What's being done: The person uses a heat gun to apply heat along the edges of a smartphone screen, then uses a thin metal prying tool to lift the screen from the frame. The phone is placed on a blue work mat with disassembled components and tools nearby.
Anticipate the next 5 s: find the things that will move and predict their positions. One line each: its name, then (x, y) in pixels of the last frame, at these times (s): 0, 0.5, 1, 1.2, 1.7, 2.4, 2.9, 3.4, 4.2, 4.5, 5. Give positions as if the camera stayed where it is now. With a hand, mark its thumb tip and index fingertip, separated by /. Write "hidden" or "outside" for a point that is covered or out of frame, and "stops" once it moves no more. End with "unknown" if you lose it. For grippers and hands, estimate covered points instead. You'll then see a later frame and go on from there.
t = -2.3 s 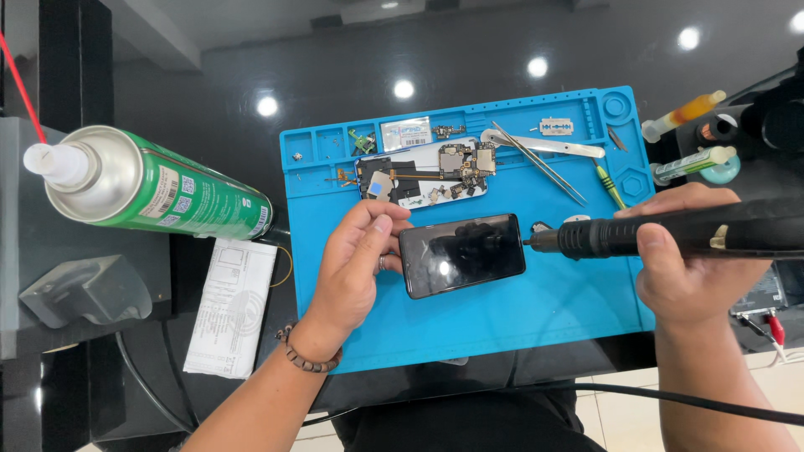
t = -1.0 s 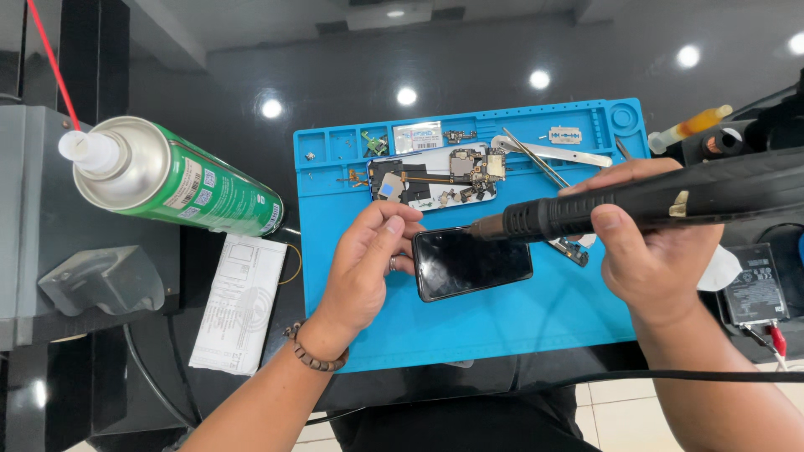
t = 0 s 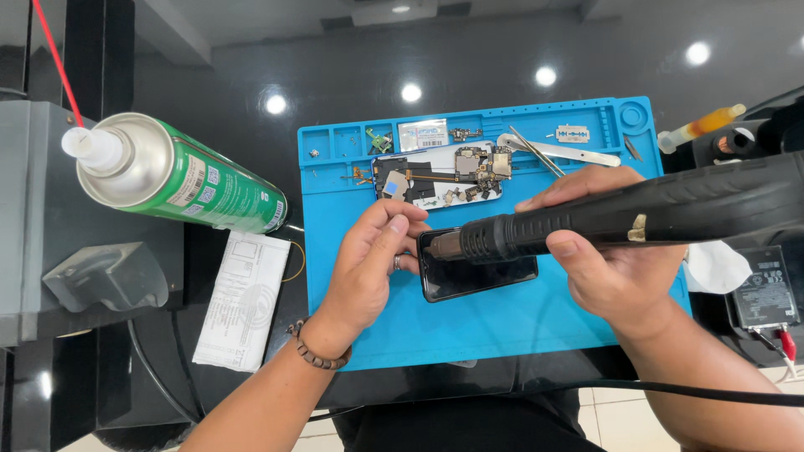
black heat gun: (603, 222) (597, 237) (594, 255) (592, 257) (595, 269) (607, 276) (617, 275) (638, 271) (656, 266) (666, 265) (678, 264)
right hand: (552, 231)/(557, 197) (552, 252)/(550, 214) (546, 272)/(544, 232) (544, 275)/(543, 235) (548, 291)/(545, 246) (558, 293)/(558, 253) (569, 292)/(572, 255) (595, 281)/(591, 248) (618, 267)/(619, 242) (627, 265)/(627, 243) (639, 260)/(644, 236)

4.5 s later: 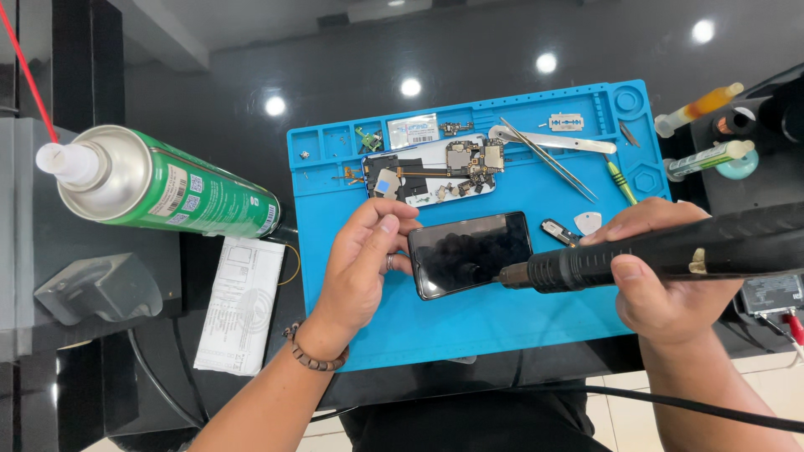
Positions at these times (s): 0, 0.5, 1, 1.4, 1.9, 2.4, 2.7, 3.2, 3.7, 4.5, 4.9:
black heat gun: (658, 254) (671, 252) (684, 249) (691, 244) (689, 214) (688, 191) (677, 188) (646, 182) (608, 186) (592, 200) (585, 214)
right hand: (617, 255)/(619, 232) (630, 250)/(636, 225) (644, 243)/(647, 223) (652, 236)/(655, 216) (652, 201)/(657, 189) (649, 178)/(651, 173) (636, 175)/(631, 171) (602, 178)/(600, 164) (559, 195)/(560, 167) (543, 213)/(547, 180) (533, 233)/(535, 192)

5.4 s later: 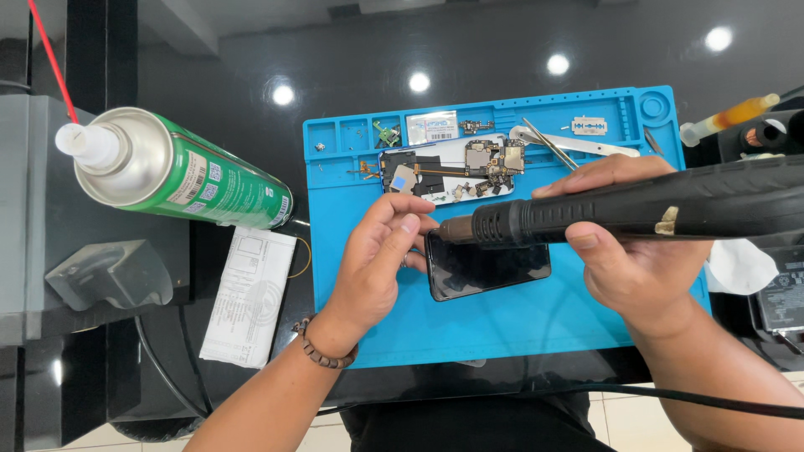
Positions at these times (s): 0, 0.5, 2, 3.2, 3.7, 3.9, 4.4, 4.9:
black heat gun: (627, 212) (651, 201) (632, 218) (636, 239) (626, 248) (626, 250) (623, 257) (624, 263)
right hand: (574, 224)/(584, 185) (599, 206)/(604, 177) (579, 233)/(584, 192) (581, 259)/(578, 216) (572, 272)/(565, 227) (573, 274)/(566, 228) (571, 284)/(563, 234) (572, 287)/(562, 240)

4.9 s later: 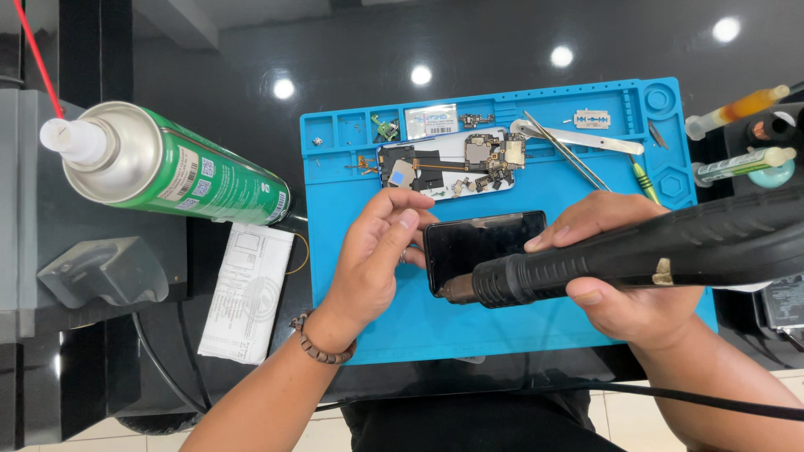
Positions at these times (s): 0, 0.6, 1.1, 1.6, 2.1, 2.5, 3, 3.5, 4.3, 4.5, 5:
black heat gun: (624, 260) (633, 261) (645, 263) (663, 273) (669, 275) (673, 272) (683, 269) (693, 266) (712, 262) (717, 260) (722, 227)
right hand: (571, 285)/(561, 236) (578, 280)/(575, 240) (591, 276)/(589, 240) (606, 283)/(608, 246) (617, 281)/(619, 246) (625, 275)/(629, 244) (636, 268)/(640, 243) (648, 262)/(651, 236) (669, 252)/(674, 230) (672, 250)/(682, 226) (682, 218)/(687, 198)

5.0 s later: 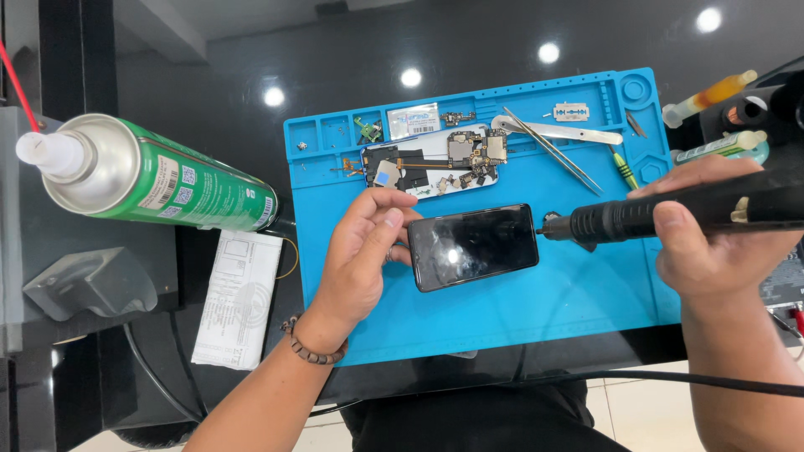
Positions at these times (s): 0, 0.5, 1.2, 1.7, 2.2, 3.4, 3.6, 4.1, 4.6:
black heat gun: (696, 210) (699, 182) (662, 172) (620, 177) (598, 184) (592, 206) (591, 213) (584, 227) (588, 240)
right hand: (657, 203)/(663, 184) (658, 167)/(659, 162) (616, 171)/(618, 151) (567, 184)/(571, 153) (541, 199)/(549, 157) (538, 226)/(541, 187) (538, 235)/(538, 194) (532, 254)/(533, 207) (535, 269)/(531, 220)

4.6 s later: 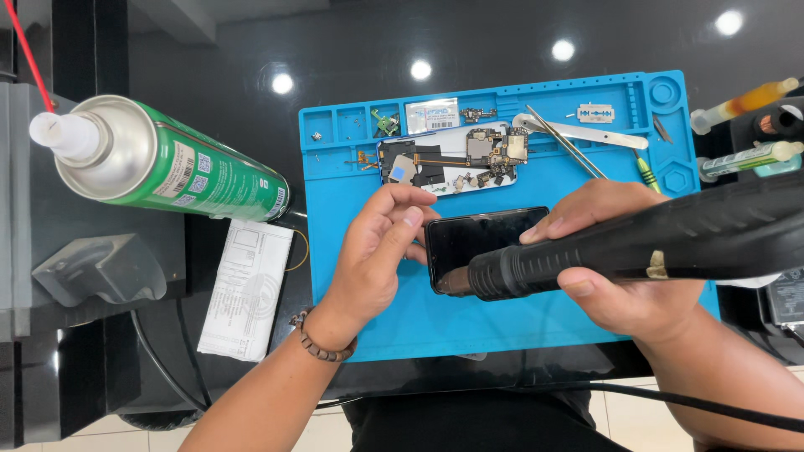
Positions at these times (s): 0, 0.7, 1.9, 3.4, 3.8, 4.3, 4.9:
black heat gun: (621, 250) (632, 259) (678, 259) (698, 261) (654, 271) (624, 274) (623, 265)
right hand: (564, 277)/(558, 226) (576, 279)/(575, 235) (630, 264)/(633, 233) (647, 263)/(652, 230) (598, 282)/(602, 244) (564, 298)/(563, 247) (562, 286)/(561, 236)

